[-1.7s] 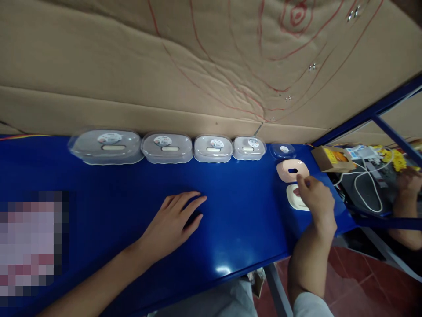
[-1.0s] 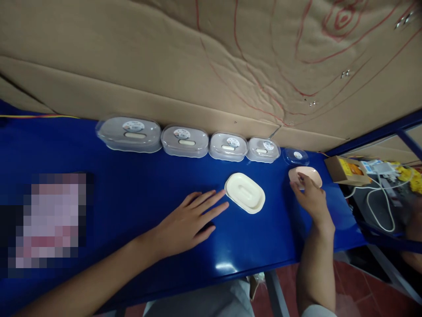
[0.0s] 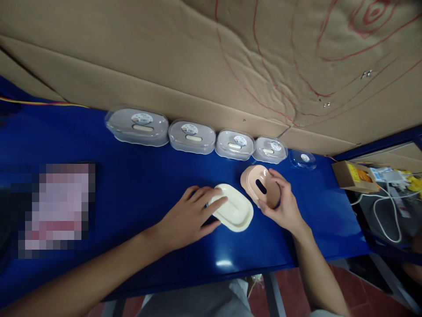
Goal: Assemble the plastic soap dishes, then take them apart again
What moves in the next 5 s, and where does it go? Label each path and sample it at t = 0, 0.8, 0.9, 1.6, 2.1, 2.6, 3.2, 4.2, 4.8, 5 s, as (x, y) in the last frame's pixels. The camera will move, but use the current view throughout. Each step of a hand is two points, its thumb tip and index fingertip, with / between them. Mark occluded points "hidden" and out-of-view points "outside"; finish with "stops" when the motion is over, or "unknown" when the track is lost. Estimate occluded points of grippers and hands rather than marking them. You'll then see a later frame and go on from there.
pink slotted soap tray: (260, 186) (227, 206) (228, 205) (229, 205) (229, 204) (229, 203) (231, 206) (228, 205) stops
cream soap dish base: (231, 208) (220, 218) (221, 216) (229, 205) (229, 205) (229, 203) (226, 205) hidden hidden hidden
clear lid with sticker: (303, 160) (303, 160) (303, 160) (291, 180) (280, 181) (242, 201) (232, 205) (228, 204) stops
left hand: (216, 218)/(225, 202) (218, 225)/(228, 195) (219, 227)/(228, 195) (217, 218)/(223, 199) (216, 218)/(223, 199) (219, 220)/(219, 181) (220, 227)/(220, 178) (222, 224)/(221, 183) (223, 222)/(221, 182) (220, 220)/(220, 181)
right hand: (258, 201)/(269, 178) (226, 229)/(223, 200) (227, 238)/(223, 201) (285, 180)/(286, 166) (283, 196)/(284, 176) (245, 222)/(247, 193) (237, 229)/(236, 200) (230, 228)/(228, 197) stops

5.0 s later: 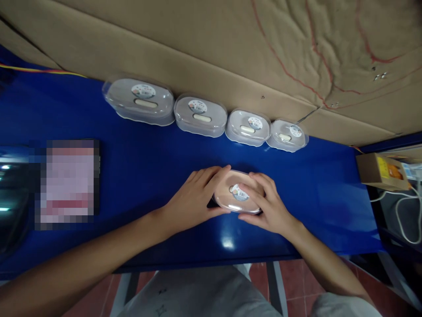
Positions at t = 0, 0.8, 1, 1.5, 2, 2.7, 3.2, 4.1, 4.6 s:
pink slotted soap tray: (238, 192) (304, 154) (315, 148) (337, 154) (349, 155) stops
clear lid with sticker: (238, 191) (305, 152) (315, 145) (338, 151) (351, 152) stops
clear lid with sticker: (140, 97) (140, 97) (146, 98) (184, 115) (198, 167) (220, 192) (226, 189) (198, 119) (195, 117)
gray slotted soap tray: (140, 105) (140, 105) (148, 107) (186, 122) (198, 173) (220, 196) (224, 208) (224, 204) (226, 201)
cream soap dish base: (146, 104) (146, 104) (152, 106) (187, 122) (197, 171) (219, 194) (224, 206) (224, 201) (224, 199)
clear lid with sticker: (200, 112) (200, 112) (200, 112) (233, 124) (248, 131) stops
gray slotted soap tray: (200, 119) (200, 119) (200, 119) (232, 131) (247, 137) stops
cream soap dish base: (202, 118) (202, 118) (202, 118) (233, 130) (247, 136) stops
clear lid with sticker: (249, 125) (249, 125) (249, 125) (276, 134) (288, 138) stops
gray slotted soap tray: (248, 130) (248, 130) (248, 130) (275, 141) (287, 143) stops
cream soap dish base: (247, 129) (247, 129) (247, 129) (274, 139) (285, 142) stops
clear lid with sticker: (288, 133) (288, 133) (288, 133) (311, 142) (321, 143) stops
gray slotted soap tray: (287, 137) (287, 137) (287, 137) (308, 148) (319, 148) stops
cream soap dish base: (285, 137) (285, 137) (285, 137) (308, 145) (317, 147) stops
left hand: (229, 208)/(231, 168) (199, 151)/(188, 112) (174, 125)/(159, 96) (197, 141)/(195, 116) (199, 184)/(202, 166) (210, 220)/(218, 166) (210, 212)/(219, 168) (189, 131)/(189, 107) (216, 223)/(238, 173)

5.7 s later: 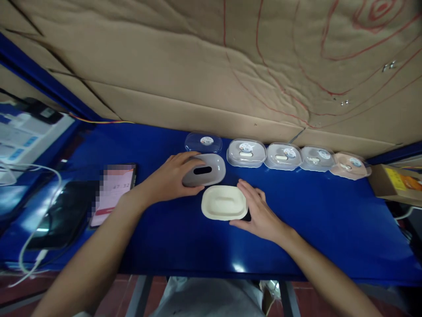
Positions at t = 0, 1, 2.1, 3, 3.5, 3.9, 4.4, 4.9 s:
gray slotted soap tray: (203, 170) (196, 165) (197, 167) (192, 164) stops
cream soap dish base: (224, 203) (221, 203) (190, 202) (182, 198) stops
clear lid with sticker: (246, 151) (246, 151) (246, 151) (243, 155) (265, 192) (239, 157) (236, 150) (237, 149)
gray slotted soap tray: (246, 155) (246, 155) (246, 155) (242, 160) (243, 206) (248, 216) (244, 214) (240, 209)
cream soap dish base: (246, 154) (246, 154) (246, 154) (243, 159) (243, 204) (247, 215) (244, 213) (241, 209)
left hand: (201, 186)/(204, 165) (216, 214)/(227, 183) (185, 177)/(203, 174) (205, 181)/(211, 179) (238, 225)/(245, 204) (236, 235)/(238, 233) (232, 231)/(235, 230) (235, 225)/(236, 226)
right hand: (231, 221)/(238, 183) (228, 223)/(227, 189) (212, 221)/(206, 207) (243, 176)/(241, 152) (261, 210)/(262, 182) (237, 169)/(237, 151) (238, 161)/(235, 143) (243, 235)/(242, 198)

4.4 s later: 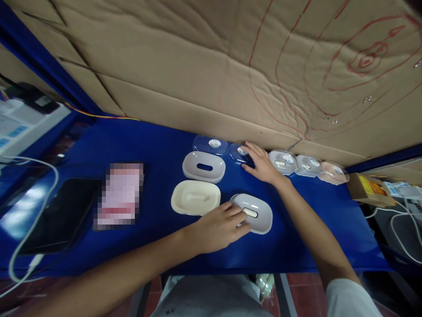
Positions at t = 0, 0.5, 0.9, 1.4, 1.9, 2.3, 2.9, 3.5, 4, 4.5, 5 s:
gray slotted soap tray: (252, 213) (249, 208) (261, 218) (286, 211) (257, 183) (250, 179) (243, 176) stops
cream soap dish base: (251, 212) (249, 208) (261, 217) (256, 223) (249, 216) (241, 207) (242, 207) (237, 196) stops
clear lid with sticker: (283, 160) (283, 160) (283, 160) (283, 160) (283, 160) (283, 160) (279, 160) (292, 187) (288, 183) (275, 164) (273, 160)
gray slotted soap tray: (282, 165) (282, 165) (282, 165) (282, 165) (282, 165) (282, 165) (279, 163) (290, 190) (263, 225) (261, 233) (259, 222)
cream soap dish base: (281, 164) (281, 164) (281, 164) (281, 164) (281, 164) (281, 164) (279, 162) (291, 190) (263, 224) (263, 231) (260, 221)
left hand: (240, 229)/(243, 228) (245, 223)/(245, 223) (252, 239)/(253, 196) (241, 233)/(256, 204) (240, 233)/(241, 228) (236, 226)/(239, 216) (238, 224)/(241, 215) (252, 244)/(263, 217) (262, 259)/(255, 197) (260, 272)/(261, 205) (258, 256)/(253, 194)
right hand: (243, 164)/(240, 148) (251, 232)/(250, 198) (263, 243)/(264, 209) (287, 229)/(287, 205) (260, 199)/(263, 174) (267, 191)/(266, 183) (276, 174)/(284, 157) (285, 202)/(298, 181) (282, 204)/(289, 175) (273, 174)/(272, 158) (275, 173)/(274, 153)

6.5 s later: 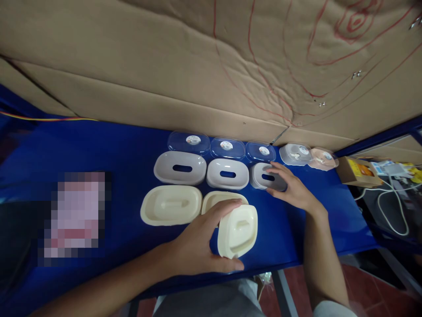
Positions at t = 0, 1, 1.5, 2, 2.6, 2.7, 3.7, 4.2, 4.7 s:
cream soap dish base: (238, 231) (238, 223) (241, 226) (278, 218) (272, 218) (272, 217) (275, 206) stops
clear lid with sticker: (295, 152) (295, 152) (295, 152) (295, 152) (295, 152) (295, 152) (297, 160) (297, 166) (293, 173)
gray slotted soap tray: (295, 156) (295, 156) (295, 156) (295, 156) (295, 156) (295, 156) (296, 164) (294, 168) (288, 175)
cream soap dish base: (294, 156) (294, 156) (294, 156) (294, 156) (294, 156) (294, 156) (295, 164) (294, 169) (291, 175)
left hand: (239, 271)/(241, 203) (240, 266)/(238, 199) (241, 277)/(240, 199) (234, 238)/(247, 219) (224, 223)/(230, 193) (225, 222)/(230, 193) (231, 227)/(236, 202) (225, 217)/(235, 204) (239, 245)/(224, 179)
right hand: (267, 190)/(265, 172) (250, 205)/(241, 188) (236, 263)/(233, 215) (275, 227)/(270, 208) (262, 219)/(260, 202) (262, 217)/(260, 201) (291, 174)/(303, 153) (289, 179)/(301, 159) (283, 196)/(302, 162)

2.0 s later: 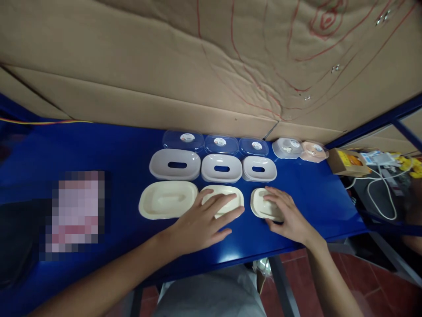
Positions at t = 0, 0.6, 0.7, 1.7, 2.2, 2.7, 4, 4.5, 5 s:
cream soap dish base: (267, 203) (259, 202) (259, 201) (262, 190) stops
clear lid with sticker: (288, 146) (288, 146) (288, 146) (288, 153) (288, 158) (281, 163) (285, 151) (282, 150) (281, 148)
gray slotted soap tray: (287, 150) (287, 150) (287, 150) (287, 156) (286, 161) (278, 165) (233, 205) stops
cream soap dish base: (286, 149) (286, 149) (286, 149) (287, 156) (286, 162) (280, 165) (234, 202) stops
left hand: (229, 227)/(241, 209) (220, 214)/(224, 186) (221, 214)/(224, 186) (226, 217)/(229, 193) (220, 208)/(229, 195) (232, 230)/(217, 171) (234, 241)/(227, 182) (233, 237)/(226, 181) (235, 236)/(226, 181)
right hand: (269, 217)/(264, 199) (256, 209)/(253, 193) (256, 208)/(253, 193) (283, 166)/(294, 146) (282, 172)/(292, 152) (275, 186)/(290, 153) (287, 163)/(292, 148) (290, 160)/(286, 149) (290, 156)/(288, 144)

